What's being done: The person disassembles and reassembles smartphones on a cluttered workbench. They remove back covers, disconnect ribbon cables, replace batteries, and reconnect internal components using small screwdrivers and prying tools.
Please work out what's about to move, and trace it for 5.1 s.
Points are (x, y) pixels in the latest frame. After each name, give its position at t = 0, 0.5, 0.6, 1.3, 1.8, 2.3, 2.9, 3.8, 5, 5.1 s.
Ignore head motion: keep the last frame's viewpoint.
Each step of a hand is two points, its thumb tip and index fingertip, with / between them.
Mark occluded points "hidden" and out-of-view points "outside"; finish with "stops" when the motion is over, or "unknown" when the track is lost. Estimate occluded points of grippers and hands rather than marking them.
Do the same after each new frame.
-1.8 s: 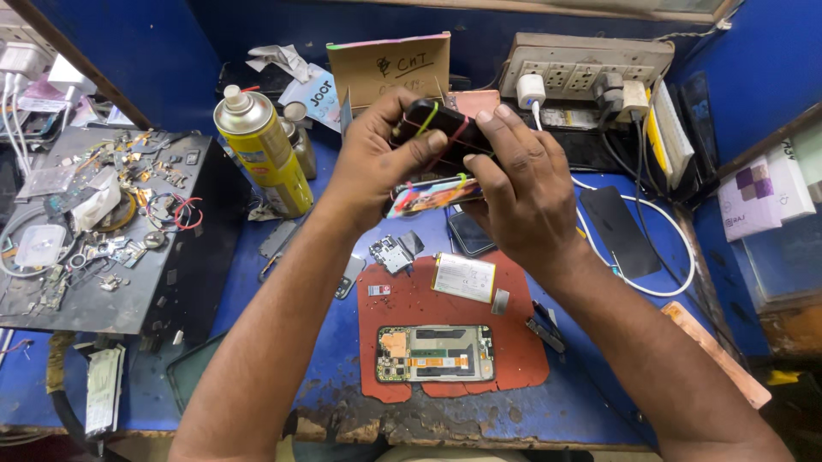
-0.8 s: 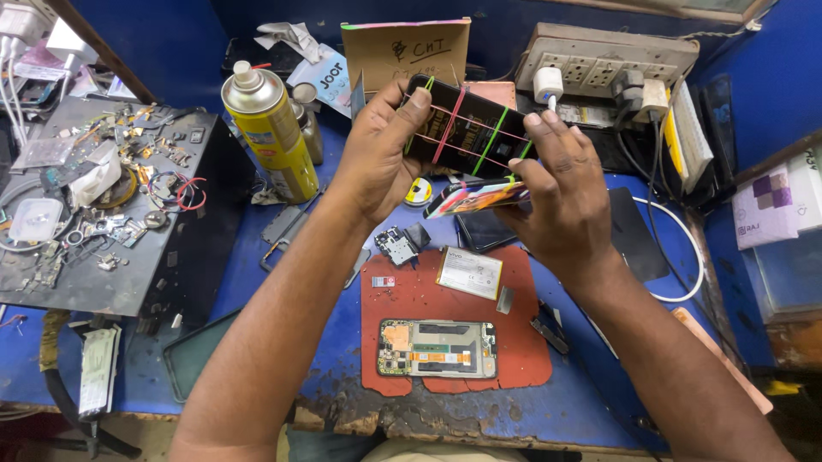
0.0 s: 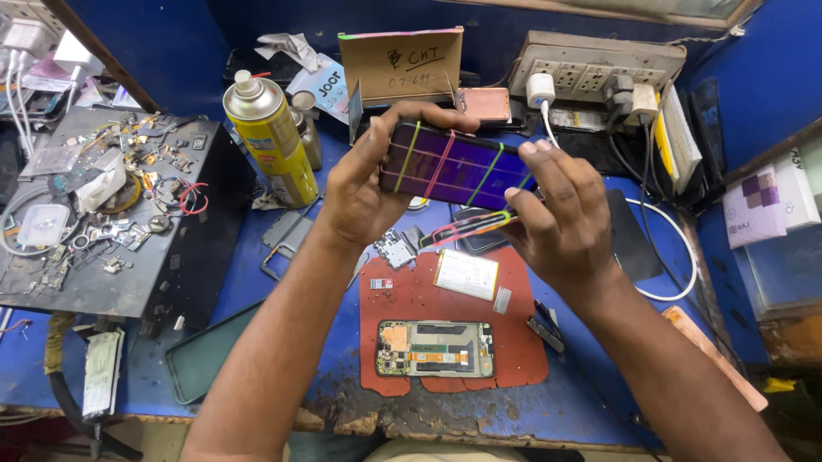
rubber-banded phone with purple screen: (456, 168) (450, 176) (448, 176) (478, 136) (502, 117) (515, 110) (510, 113) (501, 118) (411, 53) (408, 86)
rubber-banded phone with colourful portrait screen: (469, 228) (464, 237) (463, 237) (504, 148) (524, 121) (528, 110) (526, 111) (520, 120) (419, 47) (411, 80)
left hand: (372, 116)/(446, 124) (361, 129)/(434, 137) (361, 128)/(434, 136) (427, 67)/(431, 70) (397, 127)/(405, 109) (393, 133)/(397, 111) (393, 140)/(397, 120) (410, 126)/(418, 104) (358, 79)/(311, 65) (351, 77)/(303, 65)
right hand: (490, 200)/(517, 189) (482, 208)/(512, 198) (482, 208)/(512, 196) (485, 210)/(513, 141) (497, 187)/(527, 122) (504, 175)/(517, 122) (500, 177)/(518, 114) (498, 184)/(519, 118) (386, 92)/(393, 40) (387, 110)/(393, 54)

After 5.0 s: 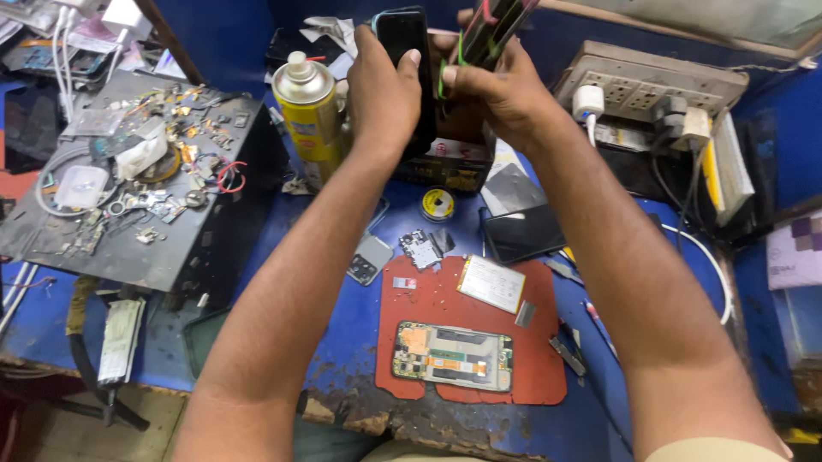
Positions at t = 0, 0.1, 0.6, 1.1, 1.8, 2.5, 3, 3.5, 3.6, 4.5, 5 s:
rubber-banded phone with purple screen: (480, 36) (467, 71) (425, 95) (434, 123) hidden hidden hidden hidden hidden hidden hidden
rubber-banded phone with colourful portrait screen: (503, 32) (483, 66) (442, 102) (442, 115) (417, 145) (443, 151) (443, 151) (443, 151) (443, 151) hidden hidden
black cardboard box with flip lid: (447, 151) (447, 151) (447, 151) (447, 151) (447, 151) (447, 151) (447, 151) (442, 162) (445, 159) (425, 136) (290, 68)
light blue smartphone: (405, 71) (401, 65) (382, 44) (392, 24) (369, 60) (348, 125) (398, 206) (402, 231) (409, 210) (414, 275) (422, 283)
deep blue smartphone: hidden hidden hidden hidden hidden (355, 39) hidden hidden hidden (437, 216) (430, 214)
left hand: (414, 54)/(366, 30) (407, 51)/(359, 29) (392, 51)/(350, 29) (404, 37)/(371, 10) (386, 55)/(336, 18) (362, 126)/(317, 100) (405, 184)/(383, 159) (411, 214)/(386, 176) (414, 203)/(388, 157) (422, 247)/(408, 219) (423, 250)/(408, 228)
right hand: (448, 74)/(461, 18) (442, 93)/(457, 33) (450, 156)/(461, 96) (451, 165)/(458, 105) (422, 140)/(391, 118) (507, 104)/(513, 84) (487, 134)/(498, 112) (496, 104)/(497, 95) (497, 105)/(498, 93) (466, 165)/(487, 115) (331, 57)/(338, 53)

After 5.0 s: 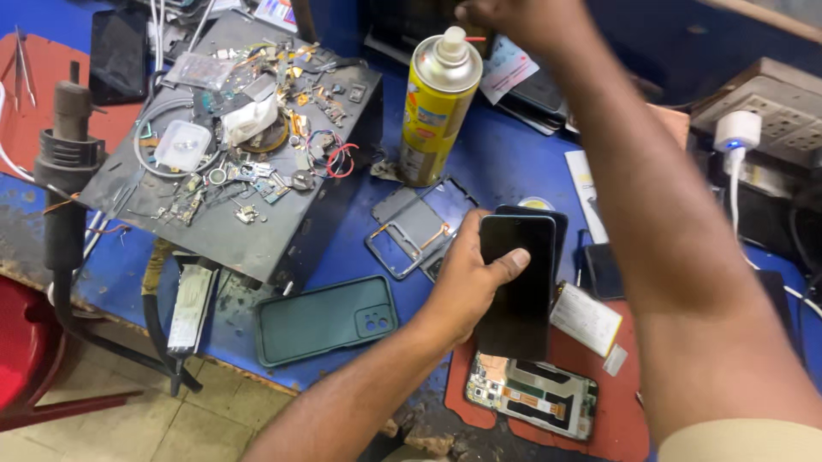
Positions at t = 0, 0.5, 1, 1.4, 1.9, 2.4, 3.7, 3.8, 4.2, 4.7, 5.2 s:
light blue smartphone: (516, 285) (519, 273) (652, 299) (736, 391) (717, 425) (777, 456) (692, 430) (663, 404) (626, 360) (629, 405) (552, 419)
deep blue smartphone: (555, 221) (524, 195) (536, 275) (518, 304) (493, 338) (495, 344) (622, 203) stops
left hand: (527, 252)/(512, 223) (538, 246)/(511, 211) (565, 246)/(558, 226) (550, 265)/(568, 265) (571, 313)/(578, 341) (578, 306)/(583, 299) (722, 403)/(725, 403) (688, 374)/(708, 381) (594, 294)/(637, 321) (619, 347)/(652, 340) (41, 426)/(46, 410)
right hand: (464, 5)/(469, 1) (601, 101)/(603, 84) (658, 317)/(665, 293) (747, 402)/(741, 372) (730, 436)/(724, 397) outside/(759, 423) (730, 453)/(705, 398) (696, 424)/(668, 402) (660, 406)/(670, 404) (670, 452)/(638, 408) outside/(524, 418)

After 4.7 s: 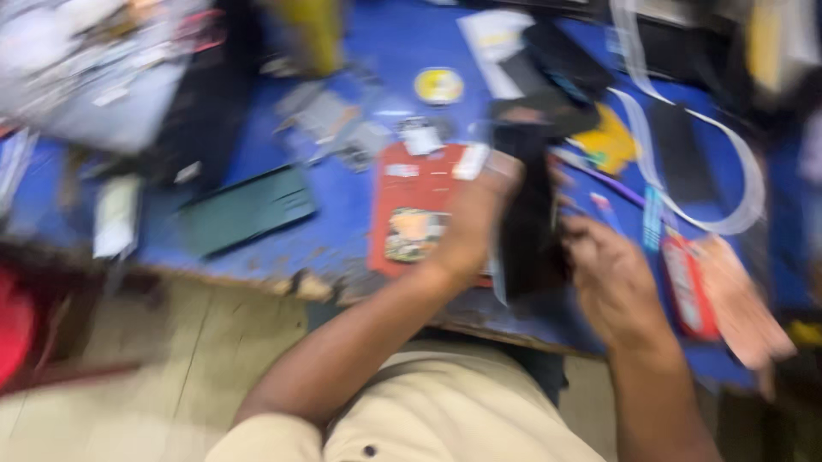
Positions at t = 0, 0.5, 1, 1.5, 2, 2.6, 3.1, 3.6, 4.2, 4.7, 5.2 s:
light blue smartphone: (527, 216) (457, 246) (421, 246) (392, 237) (331, 219) (283, 241) (289, 224) (283, 236) (230, 215) (241, 215) (241, 215)
white charging cable: hidden outside (194, 312) (190, 347) (135, 343) (134, 335) (133, 333) (143, 332) (198, 337) (199, 333) (169, 320)
left hand: (497, 150)/(540, 144) (3, 347)/(4, 334) (246, 325)/(254, 324) (238, 387)/(219, 372) (223, 343)/(228, 321) (254, 337)/(248, 353) (251, 335)/(248, 359) (253, 337)/(257, 351) (231, 354)/(229, 341) (179, 344)/(169, 337) (365, 303)/(353, 252)
right hand: (569, 249)/(547, 224) (438, 290)/(440, 256) (406, 287)/(405, 255) (391, 276)/(383, 243) (335, 250)/(326, 221) (288, 265)/(280, 259) (282, 273)/(283, 235) (268, 291)/(274, 239) (241, 255)/(256, 188) (342, 266)/(341, 244) (545, 299)/(546, 293)

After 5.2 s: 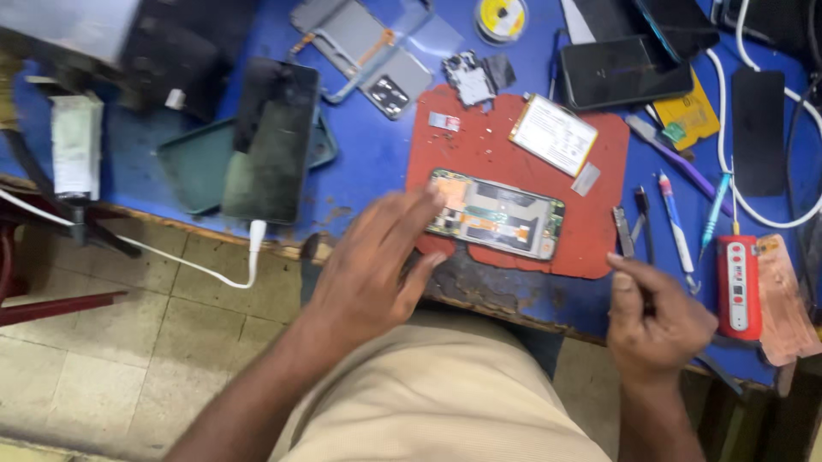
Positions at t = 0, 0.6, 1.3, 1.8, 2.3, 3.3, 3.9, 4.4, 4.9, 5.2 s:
small black phone speaker module: (623, 231) (623, 231) (622, 217) (627, 223) (603, 217) stops
left hand: (430, 258)/(429, 199) (458, 252)/(469, 164) (446, 251)/(459, 166) (444, 250)/(460, 169) (447, 248)/(462, 167) (448, 256)/(458, 172) (446, 253)/(459, 222) (442, 241)/(447, 200) (430, 236)/(440, 172) (422, 225)/(434, 178)
right hand: (623, 265)/(622, 258) (614, 280)/(616, 270) (617, 235)/(631, 218) (632, 229)/(646, 206) (618, 290)/(605, 269) (622, 265)/(615, 264) (557, 260)/(549, 257) (579, 269)/(571, 268) (556, 259)/(551, 257) (565, 257)/(559, 257)

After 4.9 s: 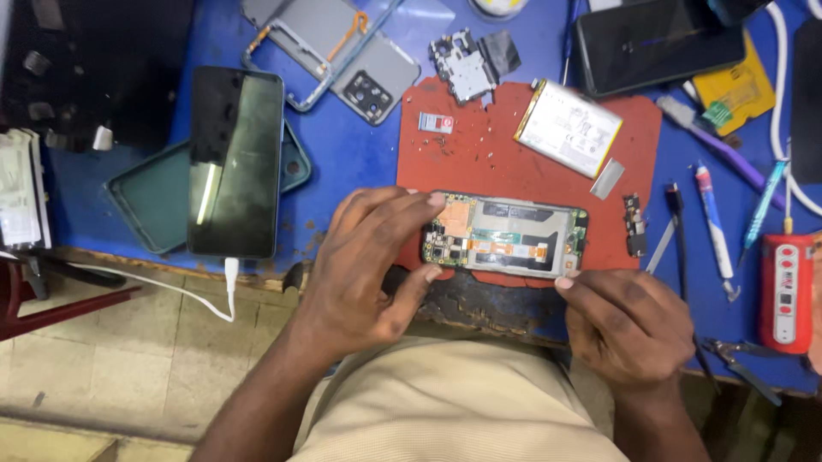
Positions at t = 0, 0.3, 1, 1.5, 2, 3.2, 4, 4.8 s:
left hand: (427, 268)/(434, 203) (418, 256)/(427, 208) (416, 271)/(444, 234) (420, 271)/(441, 241) (434, 270)/(440, 235) (412, 255)/(427, 237) (419, 258)/(436, 231) (449, 267)/(466, 237)
right hand: (576, 281)/(570, 283) (587, 277)/(579, 281) (582, 276)/(575, 279) (582, 274)/(575, 276) (582, 274)/(575, 276) (587, 272)/(580, 270) (586, 269)/(581, 264) (630, 247)/(634, 247)

